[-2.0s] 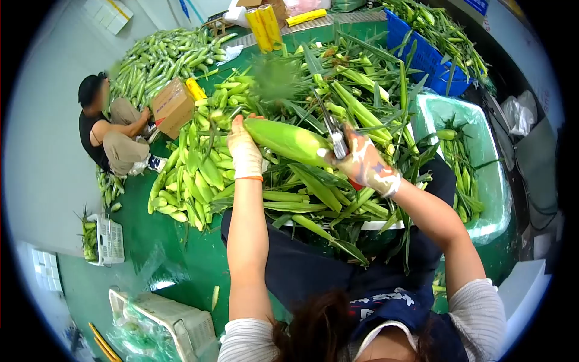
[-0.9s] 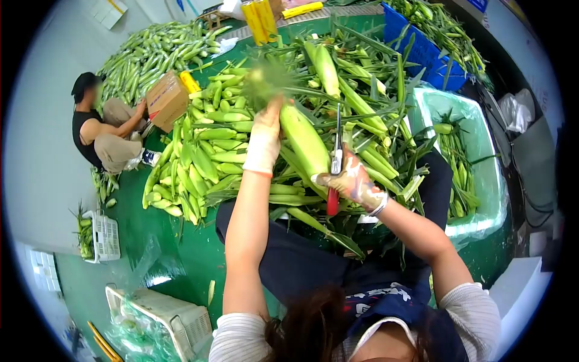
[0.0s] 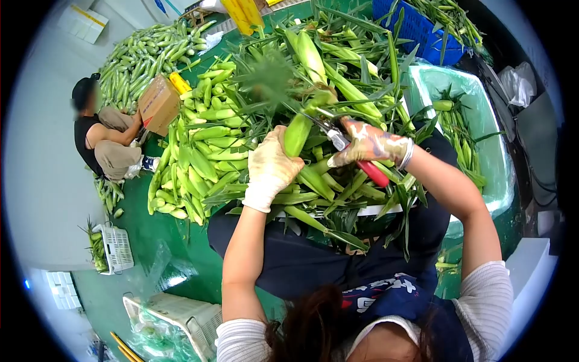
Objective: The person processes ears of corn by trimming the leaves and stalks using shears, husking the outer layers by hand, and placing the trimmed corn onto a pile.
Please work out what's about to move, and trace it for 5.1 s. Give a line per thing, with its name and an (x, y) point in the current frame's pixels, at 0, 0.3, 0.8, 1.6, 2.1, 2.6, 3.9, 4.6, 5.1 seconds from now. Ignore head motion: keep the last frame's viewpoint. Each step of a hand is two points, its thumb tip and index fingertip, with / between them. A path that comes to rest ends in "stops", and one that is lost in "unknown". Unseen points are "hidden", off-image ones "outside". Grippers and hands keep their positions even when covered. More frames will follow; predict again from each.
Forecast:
red-handled shears: (339, 140) (350, 130) (330, 111) (307, 125) (353, 148) (306, 181) (436, 104) (488, 90) (362, 134)
ear of corn: (294, 140) (279, 146) (286, 159) (304, 182) (262, 132) (232, 128) hidden hidden hidden
ear of corn: (441, 106) (441, 106) (441, 106) (441, 106) (441, 106) (441, 106) (449, 102) (476, 94) (300, 129)
left hand: (297, 158)/(283, 130) (290, 162)/(277, 127) (296, 158)/(298, 138) (282, 133)/(318, 131) (231, 106)/(237, 107) (192, 133)/(213, 113) (181, 70)/(186, 74) (401, 91)/(406, 59) (321, 118)/(317, 108)
right hand: (332, 166)/(341, 139) (341, 157)/(340, 151) (312, 126)/(325, 116) (298, 130)/(309, 103) (338, 158)/(351, 139) (298, 196)/(314, 157) (430, 100)/(434, 106) (487, 107)/(473, 98) (355, 158)/(361, 120)

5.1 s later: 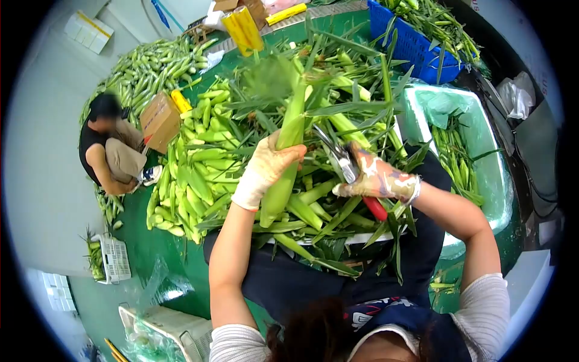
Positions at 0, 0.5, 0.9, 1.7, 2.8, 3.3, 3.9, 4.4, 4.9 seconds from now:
red-handled shears: (347, 167) (325, 201) (292, 177) (329, 107) (324, 115) (404, 156) (310, 183) (336, 209) (450, 172)
ear of corn: (285, 163) (239, 147) (253, 143) (236, 153) (303, 167) (226, 156) (249, 182) (325, 197) hidden
left hand: (305, 153)/(302, 142) (201, 124)/(215, 125) (207, 141)/(224, 138) (187, 146)/(209, 136) (316, 164)/(303, 141) (187, 141)/(219, 130) (215, 155)/(258, 143) (287, 135)/(303, 144) (429, 161)/(418, 147)
right hand: (339, 192)/(348, 151) (315, 221)/(328, 196) (279, 187)/(298, 159) (302, 105)/(308, 103) (310, 135)/(319, 114) (379, 176)/(387, 154) (291, 205)/(310, 167) (330, 227)/(352, 199) (438, 188)/(443, 190)

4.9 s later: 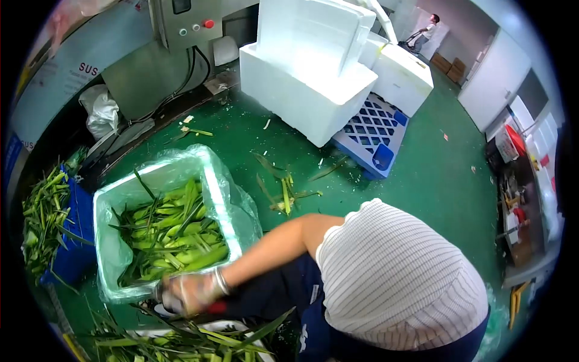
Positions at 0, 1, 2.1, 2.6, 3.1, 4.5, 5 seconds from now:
red-handled shears: (166, 294) (167, 247) outside outside outside outside outside
ear of corn: hidden (153, 254) outside outside outside outside outside
left hand: (169, 348)/(160, 341) (148, 351)/(138, 345) outside unknown
right hand: (185, 307)/(185, 297) (174, 259)/(173, 246) outside outside outside outside outside

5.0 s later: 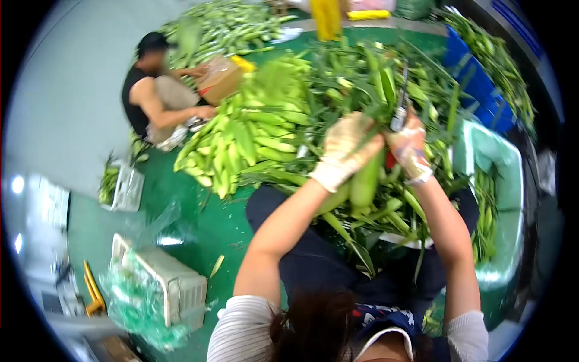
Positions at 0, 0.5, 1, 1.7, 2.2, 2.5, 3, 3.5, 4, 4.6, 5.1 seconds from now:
red-handled shears: (398, 116) (394, 114) (446, 153) (447, 135) (444, 190) (446, 210) (421, 163) (422, 120) (416, 61) (411, 211) (381, 155)
ear of corn: (365, 172) (365, 169) (381, 160) (385, 152) (355, 141) (339, 135) (381, 182) (367, 176) (352, 165) (314, 111) (337, 169)
left hand: (379, 143)/(370, 128) (362, 130)/(366, 126) (347, 116)/(347, 122) (368, 117)/(367, 112) (316, 89)/(321, 90) (298, 85)/(304, 87) (369, 128)/(372, 118) (386, 180)/(370, 126) (376, 154)/(370, 133) (327, 112)/(315, 104) (361, 144)/(361, 144)
right hand: (382, 123)/(394, 111) (381, 125)/(393, 103) (421, 156)/(428, 144) (420, 136)/(419, 133) (415, 203)/(411, 175) (420, 229)/(418, 196) (413, 159)/(402, 147) (396, 130)/(402, 116) (405, 74)/(418, 67) (400, 232)/(400, 201) (378, 178)/(374, 150)

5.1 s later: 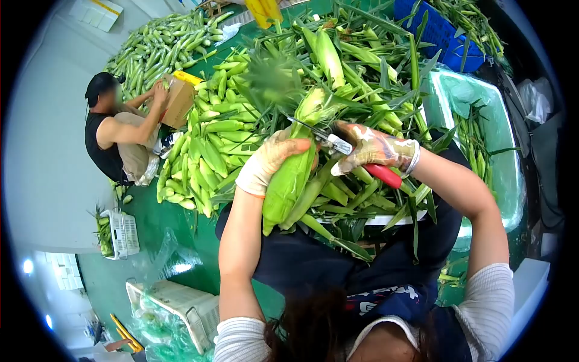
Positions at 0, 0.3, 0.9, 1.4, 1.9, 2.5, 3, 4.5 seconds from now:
red-handled shears: (337, 144) (364, 107) (482, 179) (475, 194) (523, 118) (326, 190) (340, 172) (325, 132)
ear of corn: (289, 176) (274, 177) hidden hidden hidden hidden hidden hidden
ear of corn: hidden hidden hidden (469, 187) (495, 142) (256, 98) (246, 113) (258, 140)
left hand: (307, 144)/(311, 139) (267, 139)/(274, 135) (222, 98)/(225, 101) (222, 120)/(226, 124) (459, 164)/(481, 128) (186, 111)/(206, 102) (182, 118)/(199, 114) (269, 133)/(275, 125)
right hand: (339, 172)/(329, 139) (352, 129)/(358, 140) (478, 176)/(482, 183) (469, 196)/(473, 197) (507, 149)/(506, 140) (307, 207)/(327, 176) (320, 187)/(329, 176) (311, 163)/(313, 114)

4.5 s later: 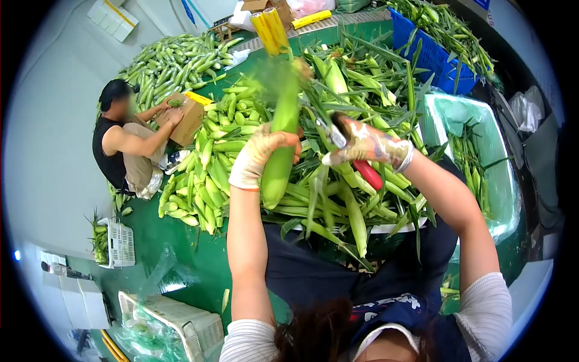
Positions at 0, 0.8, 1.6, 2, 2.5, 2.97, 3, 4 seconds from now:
red-handled shears: (338, 139) (473, 189) (464, 136) (377, 150) (396, 145) (416, 128) (417, 124) (379, 145)
ear of corn: hidden (464, 187) (445, 85) (327, 121) (315, 126) (339, 128) (341, 124) (337, 129)
left hand: (292, 137)/(296, 133) (217, 117)/(221, 118) (423, 112)/(413, 89) (326, 150)/(318, 129) (309, 146)/(304, 129) (315, 147)/(290, 115) (317, 148)/(291, 116) (311, 128)/(304, 102)
right hand: (327, 164)/(327, 126) (467, 191)/(471, 195) (448, 148)/(452, 129) (370, 169)/(376, 137) (384, 159)/(394, 148) (394, 120)/(390, 96) (397, 115)/(393, 91) (370, 160)/(377, 130)

